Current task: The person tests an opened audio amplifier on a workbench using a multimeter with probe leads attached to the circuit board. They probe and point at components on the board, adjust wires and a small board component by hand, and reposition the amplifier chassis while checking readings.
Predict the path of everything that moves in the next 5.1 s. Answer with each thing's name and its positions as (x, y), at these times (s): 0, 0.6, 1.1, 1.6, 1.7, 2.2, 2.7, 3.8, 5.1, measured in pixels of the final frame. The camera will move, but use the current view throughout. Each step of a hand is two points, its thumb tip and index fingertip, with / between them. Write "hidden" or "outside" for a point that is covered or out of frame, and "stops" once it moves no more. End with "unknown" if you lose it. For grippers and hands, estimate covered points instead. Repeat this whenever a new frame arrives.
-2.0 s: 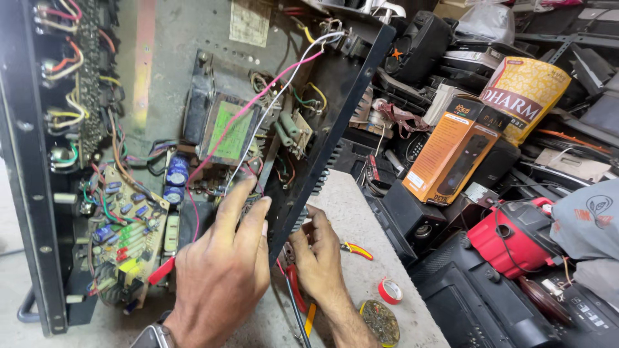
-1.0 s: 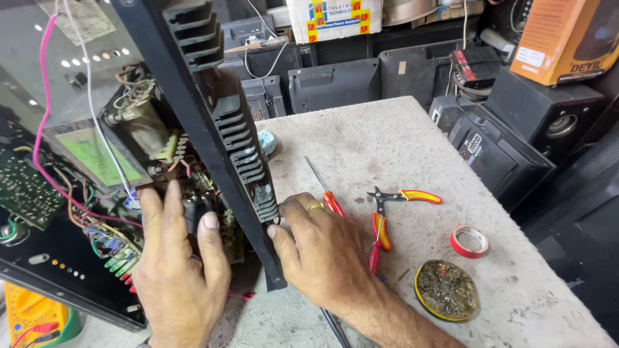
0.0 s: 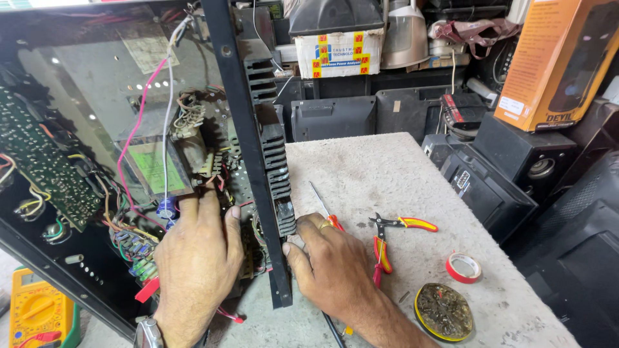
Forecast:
left hand: (233, 211)/(212, 191) (228, 223)/(207, 183) (228, 222)/(209, 183) (224, 236)/(213, 183) (221, 238)/(215, 188) (210, 241)/(206, 197) (231, 229)/(221, 203) (232, 242)/(226, 231) (240, 243)/(228, 227)
right hand: (289, 249)/(300, 233) (289, 246)/(304, 236) (285, 243)/(296, 239) (288, 240)/(301, 237) (288, 242)/(298, 236) (288, 248)/(297, 234) (294, 242)/(296, 232) (295, 240)/(302, 239) (304, 232)/(303, 230)

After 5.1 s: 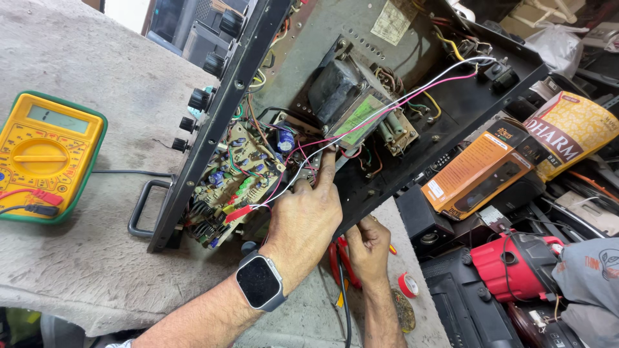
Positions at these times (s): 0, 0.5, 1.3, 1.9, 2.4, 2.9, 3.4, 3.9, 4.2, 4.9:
beige circuit board with LEDs and green underside: (232, 184) (232, 184) (232, 184) (232, 184) (232, 184) (232, 184) (232, 184) (250, 175) (248, 173) (230, 172)
left hand: (315, 209)/(313, 191) (317, 208)/(315, 191) (317, 212)/(315, 195) (316, 213)/(316, 194) (317, 212)/(316, 194) (317, 214)/(317, 196) (293, 209)/(281, 192) (289, 192)/(271, 168) (290, 189)/(271, 173) (257, 192)/(244, 172)

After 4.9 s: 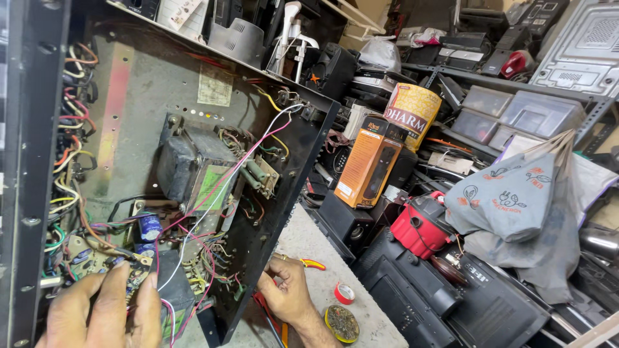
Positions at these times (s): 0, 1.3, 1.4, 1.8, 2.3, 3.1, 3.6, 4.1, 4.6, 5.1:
beige circuit board with LEDs and green underside: (108, 276) (116, 292) (114, 291) (115, 287) (119, 282) (100, 268) (103, 272) (106, 273) (114, 278) (109, 273)
left hand: (147, 284)/(121, 272) (122, 305)/(106, 294) (122, 301)/(105, 289) (118, 311)/(105, 294) (123, 303)/(112, 284) (126, 302)/(117, 277) (125, 308)/(116, 283) (131, 303)/(117, 286) (136, 306)/(114, 294) (133, 303)/(119, 288)
right hand: (256, 274)/(256, 277) (272, 258)/(263, 275) (271, 258)/(263, 274) (272, 259)/(265, 276) (272, 261)/(265, 275) (266, 267)/(265, 284) (265, 267)/(262, 284) stops

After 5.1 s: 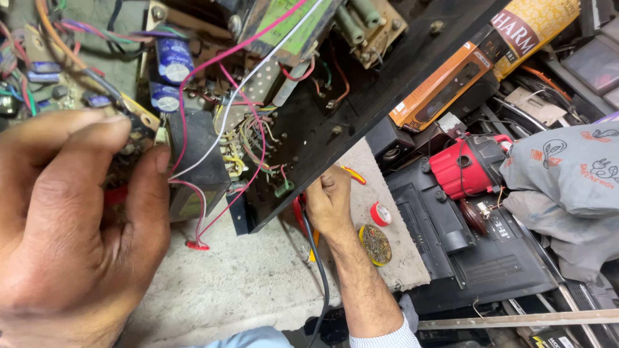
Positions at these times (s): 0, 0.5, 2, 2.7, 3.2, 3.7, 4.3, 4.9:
beige circuit board with LEDs and green underside: (102, 116) (109, 144) (147, 177) (116, 186) (78, 173) (151, 163) (92, 169) (113, 154)
left hand: (141, 170)/(115, 144) (133, 187)/(95, 148) (172, 231)/(76, 176) (125, 253)/(37, 214) (110, 267)/outside (126, 258)/(51, 178) (15, 342)/(3, 332) (18, 347)/(11, 333)
right hand: (306, 167)/(296, 180) (309, 165)/(295, 178) (326, 202)/(302, 147) (318, 202)/(293, 166) (308, 206)/(287, 164) (320, 191)/(298, 160) (207, 275)/(213, 257) (152, 226)/(172, 205)

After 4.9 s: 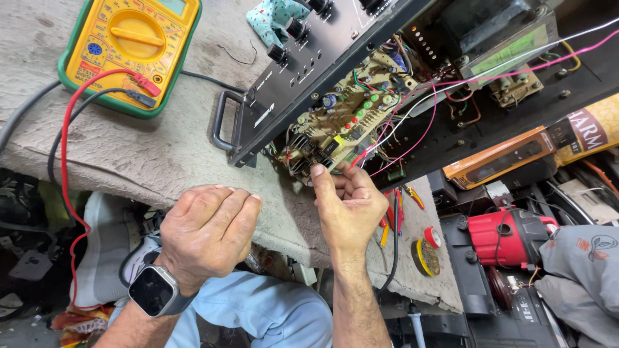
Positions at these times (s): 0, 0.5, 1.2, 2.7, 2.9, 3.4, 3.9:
left hand: (249, 206)/(255, 195) (252, 198)/(261, 177) (277, 175)/(284, 169) (285, 168)/(282, 163) (283, 170)/(279, 166) (276, 174)/(278, 164) (277, 174)/(279, 163)
right hand: (320, 169)/(328, 161) (335, 166)/(344, 158) (336, 166)/(344, 159) (321, 169)/(331, 156) (320, 172)/(329, 160) (350, 188)/(350, 183) unknown

